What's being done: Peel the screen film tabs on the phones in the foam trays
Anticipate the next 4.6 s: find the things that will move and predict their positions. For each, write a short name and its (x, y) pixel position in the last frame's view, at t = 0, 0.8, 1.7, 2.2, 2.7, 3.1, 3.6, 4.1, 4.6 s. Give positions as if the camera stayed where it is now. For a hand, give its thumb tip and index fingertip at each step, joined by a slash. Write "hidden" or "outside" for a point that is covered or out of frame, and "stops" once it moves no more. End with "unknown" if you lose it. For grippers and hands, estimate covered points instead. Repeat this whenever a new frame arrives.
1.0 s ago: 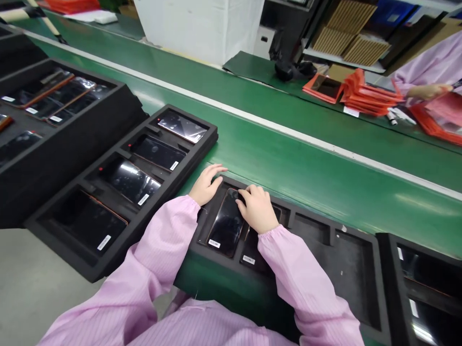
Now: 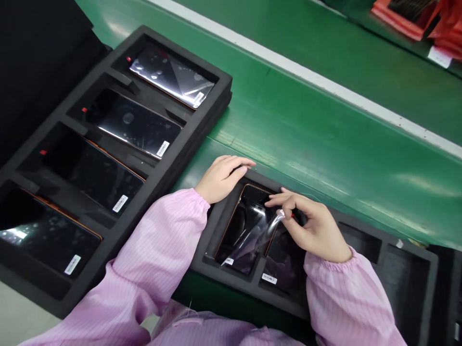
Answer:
orange-edged smartphone: (245, 231) (245, 231) (245, 231) (245, 231) (245, 231) (245, 231) (245, 231) (238, 248) (214, 253)
orange-edged smartphone: (284, 255) (284, 255) (284, 255) (284, 255) (284, 255) (284, 255) (284, 255) (282, 274) (292, 281)
left hand: (246, 166)/(255, 166) (248, 170)/(255, 168) (244, 171)/(251, 166) (245, 176)/(250, 169) (243, 175)/(248, 168) (242, 176)/(247, 166) (236, 176)/(241, 166) (254, 255)/(247, 217) (225, 247)/(228, 213)
right hand: (281, 213)/(290, 220) (213, 274)/(195, 260) (294, 222)/(295, 213) (284, 231)/(283, 224) (325, 270)/(340, 273) (312, 287)/(317, 286) (326, 256)/(329, 246) (280, 282)/(307, 248) (292, 287)/(293, 244)

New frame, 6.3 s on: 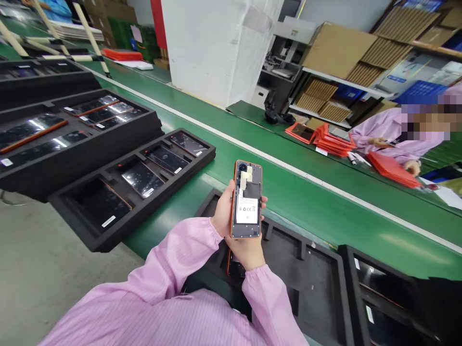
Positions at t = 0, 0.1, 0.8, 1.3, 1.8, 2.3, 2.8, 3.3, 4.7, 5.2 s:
orange-edged smartphone: (247, 200) (245, 201) (256, 216) (248, 226) (247, 213) (249, 203) (254, 211) hidden (248, 212) (247, 216)
orange-edged smartphone: (237, 261) (242, 258) (262, 229) (256, 232) (245, 226) (247, 225) (252, 230) (250, 231) (252, 226) (258, 226)
left hand: (232, 180)/(262, 189) (232, 182)/(264, 190) (251, 212)/(273, 225) (254, 213)/(274, 228) (233, 196)/(264, 210) (236, 199)/(270, 218) (233, 212)/(258, 225) unknown
right hand: (229, 232)/(239, 215) (232, 231)/(244, 211) (250, 223)/(283, 203) (255, 216)/(278, 203) (250, 227)/(267, 201) (252, 229)/(270, 199) (253, 235)/(276, 208) (252, 236)/(274, 208) (241, 232)/(275, 206) unknown

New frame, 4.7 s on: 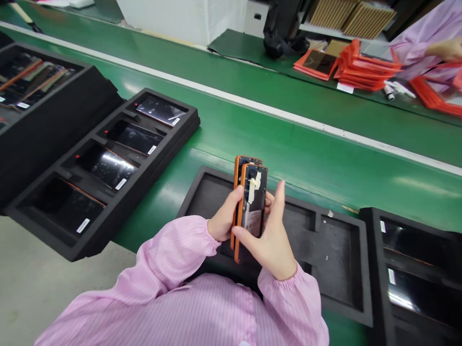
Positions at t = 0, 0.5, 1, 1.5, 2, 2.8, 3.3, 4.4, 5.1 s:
orange-edged smartphone: (241, 197) (241, 202) (247, 209) (243, 222) (263, 239) (268, 260) (269, 261) (275, 259) (272, 268)
orange-edged smartphone: (250, 213) (259, 211) (268, 209) (253, 228) (272, 245) (278, 264) (279, 264) (284, 264) (283, 273)
left hand: (245, 183)/(272, 195) (234, 181)/(260, 183) (251, 189)/(270, 199) (258, 194)/(275, 210) (258, 198)/(266, 199) (267, 307)/(293, 232) (271, 314)/(293, 233) (275, 315)/(297, 234) (271, 324)/(299, 243)

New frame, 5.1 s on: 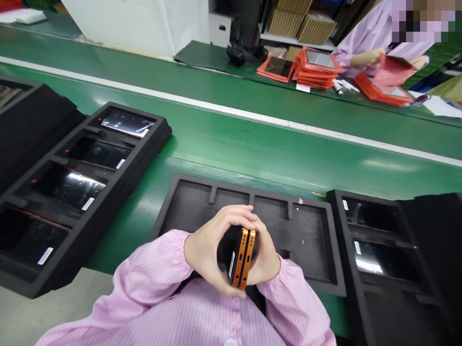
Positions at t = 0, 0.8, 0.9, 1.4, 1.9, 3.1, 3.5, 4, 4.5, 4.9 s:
orange-edged smartphone: (238, 257) (242, 262) (242, 259) (229, 256) (247, 241) (232, 231) (231, 231) (231, 232) stops
orange-edged smartphone: (248, 259) (254, 265) (253, 261) (237, 256) (260, 242) (239, 232) (238, 233) (240, 233) (240, 236) (239, 238)
left hand: (241, 310)/(255, 228) (245, 317)/(261, 233) (244, 315)/(260, 230) (245, 291)/(246, 231) (244, 295)/(262, 262) (235, 223)/(227, 197) (235, 222)/(232, 199) (235, 226)/(236, 199) (238, 232)/(238, 198) (242, 237)/(243, 201)
right hand: (221, 281)/(242, 221) (224, 286)/(245, 227) (222, 283)/(243, 224) (235, 252)/(245, 213) unknown

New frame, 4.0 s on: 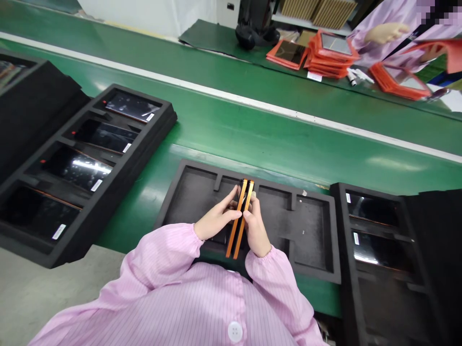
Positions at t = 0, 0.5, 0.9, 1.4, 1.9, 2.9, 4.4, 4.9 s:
orange-edged smartphone: (236, 218) (237, 218) (236, 220) (237, 223) (241, 234) (236, 218) (242, 252) (244, 243)
orange-edged smartphone: (244, 219) (245, 221) (245, 222) (246, 226) (252, 237) (244, 220) (250, 256) (256, 247)
left hand: (240, 212)/(242, 187) (243, 217)/(243, 185) (247, 220)/(249, 188) (247, 235)/(247, 193) (235, 259)/(257, 206) (222, 228)/(245, 218) (253, 286)/(253, 219) (251, 305)/(267, 322)
right hand: (243, 209)/(243, 193) (246, 210)/(250, 189) (247, 213)/(248, 188) (247, 227)/(246, 192) (242, 250)/(252, 203) (242, 241)/(236, 231) (256, 244)/(248, 235) (256, 248)/(236, 234)

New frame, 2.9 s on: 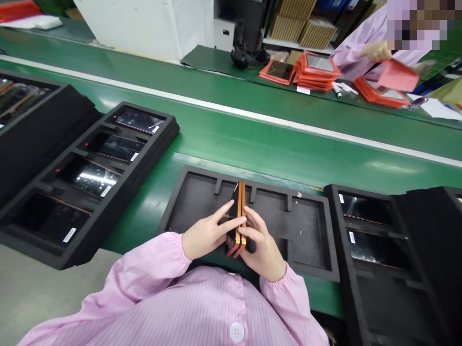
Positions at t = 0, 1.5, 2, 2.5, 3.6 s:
orange-edged smartphone: (235, 217) (242, 244) (243, 239) (266, 248) (397, 311)
orange-edged smartphone: (243, 218) (249, 247) (255, 243) (281, 258) (423, 344)
left hand: (223, 227)/(244, 216) (252, 276)/(249, 211) (252, 299)/(268, 313) (245, 273)/(273, 314) (248, 267)/(277, 275)
right hand: (242, 239)/(235, 227) (254, 238)/(247, 231) (254, 242)/(236, 231) (278, 258)/(257, 243) (427, 327)/(417, 322)

